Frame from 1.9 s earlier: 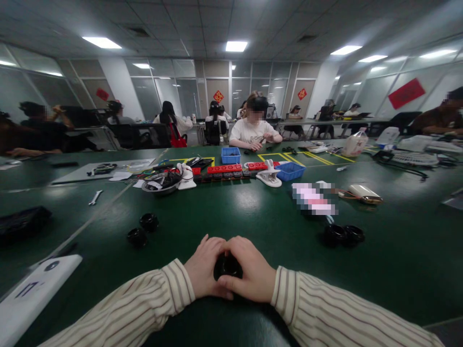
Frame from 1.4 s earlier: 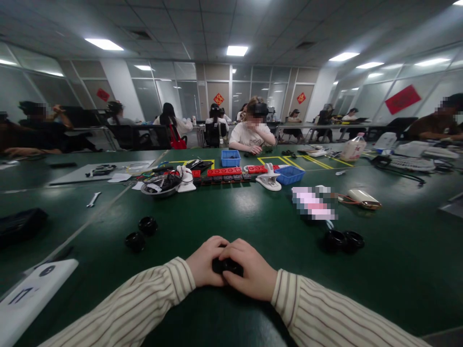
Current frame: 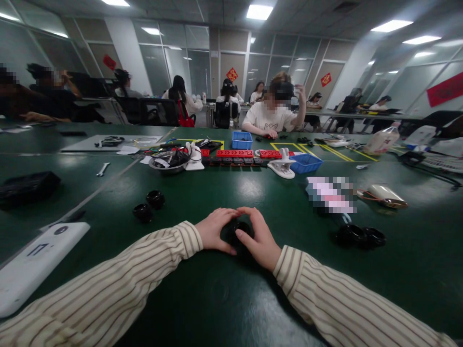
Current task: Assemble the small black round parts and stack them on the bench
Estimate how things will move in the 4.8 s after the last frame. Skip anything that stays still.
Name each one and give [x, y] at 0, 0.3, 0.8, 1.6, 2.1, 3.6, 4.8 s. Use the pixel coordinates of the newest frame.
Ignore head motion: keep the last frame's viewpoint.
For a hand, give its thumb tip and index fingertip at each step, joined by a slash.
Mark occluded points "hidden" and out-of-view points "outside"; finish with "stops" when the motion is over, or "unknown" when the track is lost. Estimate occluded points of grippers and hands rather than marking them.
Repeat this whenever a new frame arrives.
black round base part: [234, 236] [235, 237] [229, 238] [230, 239] [235, 244] [230, 245] [230, 247]
black round ring part: [242, 230] [241, 230] [237, 237] [240, 238] [244, 239] [240, 246] [241, 247]
left hand: [235, 255]/[241, 218] [245, 250]/[236, 227] [236, 251]/[240, 234] [233, 249]/[238, 236] [247, 259]/[241, 227] [233, 255]/[247, 241] [235, 263]/[246, 236]
right hand: [238, 231]/[237, 214] [234, 229]/[242, 219] [237, 244]/[227, 239] [238, 244]/[232, 236] [236, 234]/[236, 229] [244, 253]/[231, 250] [243, 251]/[231, 247]

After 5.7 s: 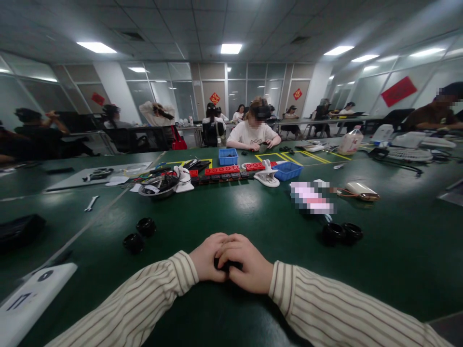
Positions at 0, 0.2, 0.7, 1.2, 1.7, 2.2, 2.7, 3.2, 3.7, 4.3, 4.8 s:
black round ring part: [229, 264] [230, 261] [231, 254] [230, 264] [231, 257] [227, 266] [231, 254] [228, 266] [231, 256] [228, 263] [230, 258]
left hand: [225, 276]/[238, 253] [231, 285]/[239, 245] [240, 278]/[229, 251] [229, 279]/[237, 253] [236, 280]/[229, 251] [225, 281]/[236, 254] [237, 277]/[228, 252] [226, 278]/[237, 254] [238, 281]/[229, 253] [228, 285]/[234, 248] [231, 275]/[231, 252]
right hand: [233, 270]/[220, 271] [226, 265]/[217, 256] [219, 263]/[228, 251] [228, 267]/[218, 265] [219, 270]/[225, 253] [230, 271]/[215, 273] [221, 263]/[227, 251] [231, 271]/[216, 270] [221, 263]/[227, 250] [228, 267]/[216, 259] [223, 265]/[222, 253]

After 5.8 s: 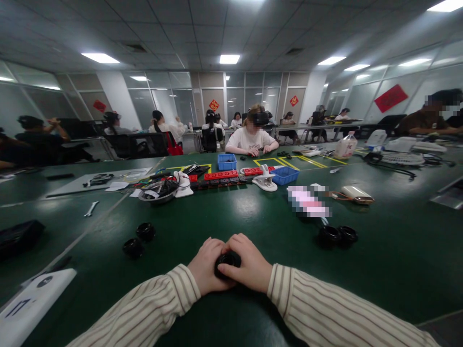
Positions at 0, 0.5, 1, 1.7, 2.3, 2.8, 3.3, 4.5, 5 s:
black round base part: [224, 268] [221, 270] [224, 266] [225, 267] [222, 274] [225, 271] [221, 273] [220, 244] [245, 264]
black round ring part: [229, 261] [228, 266] [229, 260] [230, 261] [229, 269] [230, 264] [228, 270] [244, 232] [244, 232]
left hand: [231, 283]/[231, 257] [226, 290]/[234, 250] [232, 282]/[231, 256] [232, 292]/[232, 251] [227, 286]/[236, 262] [233, 293]/[230, 250] [225, 283]/[234, 266] [225, 263]/[210, 226] [224, 271]/[212, 226]
right hand: [221, 268]/[224, 258] [221, 272]/[214, 262] [220, 268]/[224, 256] [219, 269]/[221, 254] [230, 274]/[216, 274] [220, 269]/[220, 256] [229, 275]/[218, 280] [239, 235]/[240, 224] [246, 267]/[237, 265]

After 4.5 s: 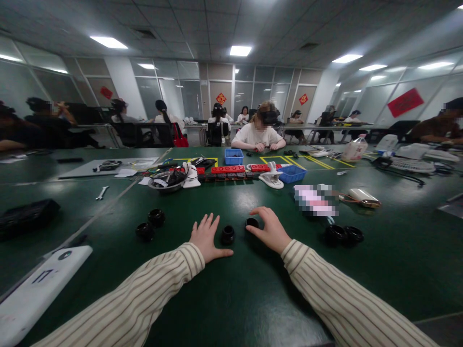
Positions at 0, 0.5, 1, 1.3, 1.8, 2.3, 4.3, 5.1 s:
black round base part: [228, 234] [252, 254] [361, 262] [350, 258] [350, 258] [350, 258] [350, 258] hidden
black round ring part: [252, 225] [251, 225] [251, 225] [251, 225] [250, 225] [302, 268] [348, 252] [348, 252]
black round two-piece part: [156, 218] [156, 218] [156, 218] [156, 218] [156, 218] [156, 218] [156, 218] [166, 203]
right hand: [248, 227]/[249, 217] [255, 256]/[246, 254] [349, 256]/[365, 240] [349, 250]/[366, 234] [243, 224]/[249, 212] [299, 276]/[293, 258] [258, 229]/[256, 226] [162, 206]/[165, 202]

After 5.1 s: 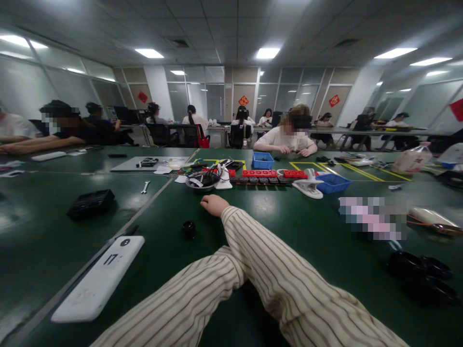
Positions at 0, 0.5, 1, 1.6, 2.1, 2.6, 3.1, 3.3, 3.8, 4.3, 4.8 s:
black round two-piece part: [205, 203] [264, 209] [287, 240] [281, 280] [283, 278] [284, 279] [284, 281] [284, 282] [284, 282] [290, 281] [284, 284]
right hand: [201, 206]/[203, 203] [262, 208]/[263, 204] [283, 241]/[283, 241] [284, 285]/[282, 278] [280, 284]/[282, 276] [285, 284]/[284, 278] [286, 302]/[281, 266] [285, 302]/[281, 267] [305, 294]/[286, 284] [310, 285]/[288, 264] [299, 289]/[282, 281]

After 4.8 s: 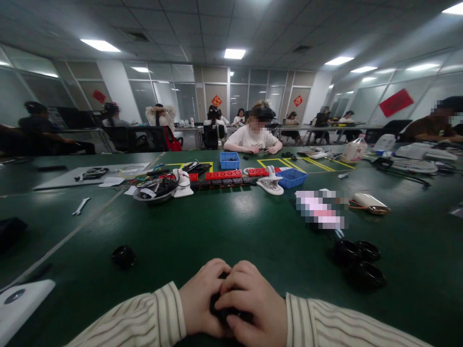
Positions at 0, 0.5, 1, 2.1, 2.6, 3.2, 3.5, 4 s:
black round two-piece part: [228, 307] [232, 309] [220, 305] [222, 316] [234, 315] [233, 330] [233, 314] [234, 331]
left hand: [226, 336]/[234, 308] [239, 346]/[236, 283] [230, 341]/[236, 308] outside/[229, 316] [236, 335]/[237, 295] outside/[246, 283] outside/[236, 303] outside/[244, 281]
right hand: [229, 319]/[214, 311] [224, 346]/[218, 297] [228, 336]/[224, 343] [234, 326]/[221, 334] [222, 340]/[223, 308] outside/[215, 323] [220, 339]/[225, 304] outside/[221, 342]

